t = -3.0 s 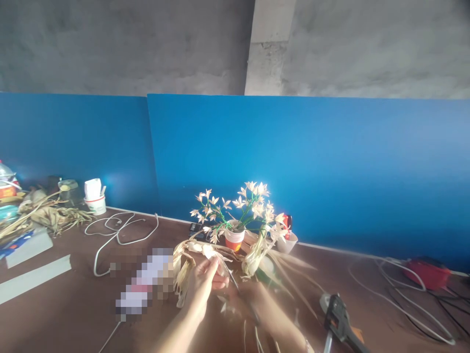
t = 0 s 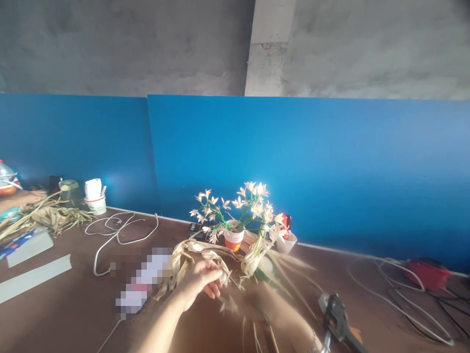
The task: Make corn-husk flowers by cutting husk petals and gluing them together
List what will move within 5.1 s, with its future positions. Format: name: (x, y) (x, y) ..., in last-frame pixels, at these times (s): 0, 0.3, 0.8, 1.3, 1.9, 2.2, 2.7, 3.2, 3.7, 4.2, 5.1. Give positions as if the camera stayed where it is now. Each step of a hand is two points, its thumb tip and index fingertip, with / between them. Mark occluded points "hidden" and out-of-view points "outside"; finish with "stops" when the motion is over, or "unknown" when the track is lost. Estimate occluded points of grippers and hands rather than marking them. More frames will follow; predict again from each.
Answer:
pale corn husk piece: (219, 264) (219, 263) (221, 261) (219, 264) (218, 264) (217, 264) (218, 261) (218, 261) (217, 261) (216, 259) (195, 248)
left hand: (225, 271)/(220, 275) (226, 268)/(222, 272) (231, 273)/(226, 274) (229, 272)/(226, 273) (227, 271)/(225, 270) (228, 270)/(225, 269) (221, 257)/(218, 259) (220, 257)/(218, 261) (223, 259)/(219, 261) (220, 259)/(218, 261) (207, 261)/(207, 259)

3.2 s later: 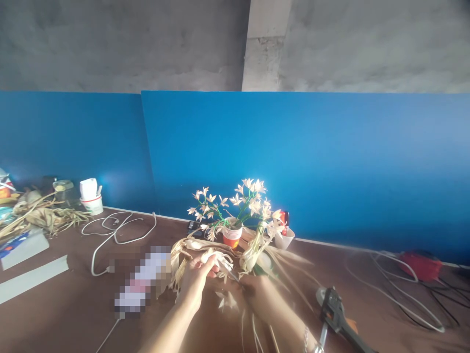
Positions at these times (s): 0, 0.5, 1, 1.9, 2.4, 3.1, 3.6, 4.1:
pale corn husk piece: (216, 258) (216, 258) (214, 256) (193, 246) stops
thin wooden stick: (274, 339) (274, 339) (274, 339) (274, 339) (274, 339) (274, 339) (262, 298) (265, 295)
left hand: (218, 254)/(216, 258) (221, 256)/(218, 258) (218, 257)/(216, 259) (205, 258)/(206, 256) (215, 277)/(219, 274) (224, 295)/(232, 298) (236, 279)/(235, 279) (236, 274)/(232, 282)

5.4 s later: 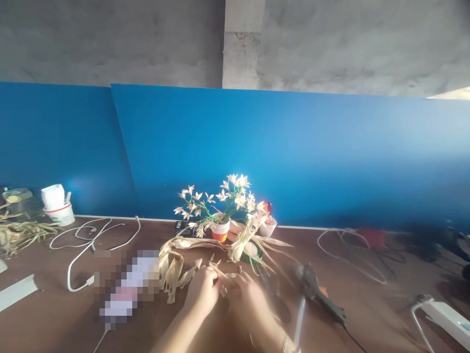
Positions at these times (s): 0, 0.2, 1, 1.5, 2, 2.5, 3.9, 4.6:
thin wooden stick: (226, 277) (227, 279) (245, 269) (246, 267) (245, 267) (231, 269) (253, 263) (245, 275)
small husk petal: (220, 277) (221, 278) (233, 275) (234, 275) (235, 275) (228, 273) hidden hidden
left hand: (222, 275)/(223, 288) (221, 280)/(223, 288) (235, 278)/(235, 289) (237, 276)/(234, 287) (238, 274)/(234, 285) (230, 270)/(228, 268) (229, 274)/(231, 266) (234, 274)/(240, 278)
right hand: (234, 285)/(227, 280) (232, 290)/(225, 289) (236, 280)/(238, 285) (240, 276)/(238, 280) (238, 274)/(240, 282) (232, 276)/(223, 265) (253, 273)/(244, 251) (245, 277)/(237, 276)

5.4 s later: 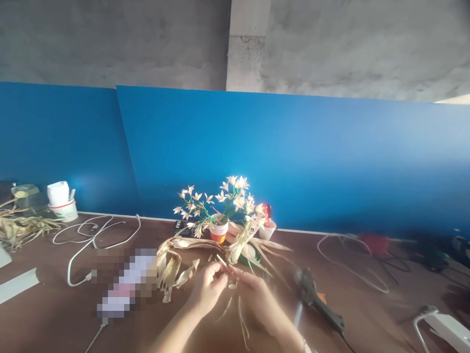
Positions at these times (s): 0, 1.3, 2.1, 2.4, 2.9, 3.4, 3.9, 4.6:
thin wooden stick: hidden (245, 265) (242, 270) (244, 265) (229, 281) (234, 277) (234, 268) (228, 271)
small husk petal: hidden hidden hidden (220, 278) (225, 281) (224, 278) (223, 268) (221, 268)
left hand: (230, 272)/(233, 277) (210, 293)/(216, 294) (214, 293)/(214, 290) (221, 285)/(222, 291) (232, 283)/(235, 286) (229, 285)/(236, 286) (227, 272)/(232, 279) (227, 270)/(223, 282)

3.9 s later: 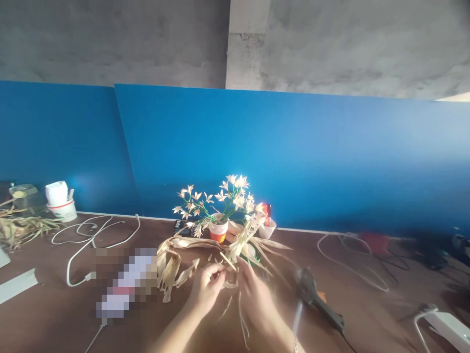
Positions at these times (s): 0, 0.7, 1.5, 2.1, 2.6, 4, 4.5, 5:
thin wooden stick: (234, 268) (228, 270) (245, 262) (239, 268) (231, 271) (242, 262) (237, 270) (229, 272)
small husk petal: hidden hidden hidden (214, 273) (227, 274) (225, 269) (228, 270) (229, 275)
left hand: (227, 271)/(232, 278) (227, 270)/(223, 282) (210, 278)/(213, 281) (210, 273)/(214, 277) (231, 275)/(230, 275) (227, 275)/(229, 283) (236, 273)/(236, 276) (232, 275)/(234, 278)
right hand: (239, 276)/(233, 262) (240, 297)/(222, 263) (251, 278)/(240, 256) (240, 278)/(231, 261) (232, 275)/(224, 273) (243, 270)/(239, 261) (236, 275)/(233, 282) (233, 281)/(223, 271)

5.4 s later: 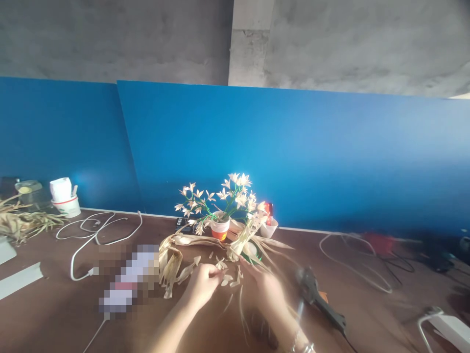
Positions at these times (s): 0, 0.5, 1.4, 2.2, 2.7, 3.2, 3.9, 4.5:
thin wooden stick: (246, 261) (243, 268) (234, 276) (231, 270) (229, 267) (245, 257) (246, 256) (243, 263)
small husk petal: hidden (209, 291) (224, 278) (225, 270) hidden hidden hidden hidden
left hand: (229, 272)/(224, 285) (201, 290)/(208, 290) (232, 284)/(238, 283) (232, 271)/(228, 280) unknown
right hand: (250, 278)/(237, 259) (250, 282)/(234, 262) (238, 283)/(235, 285) (243, 289)/(225, 263) (243, 286)/(224, 262) (250, 276)/(241, 252) (257, 281)/(243, 252) (249, 277)/(239, 258)

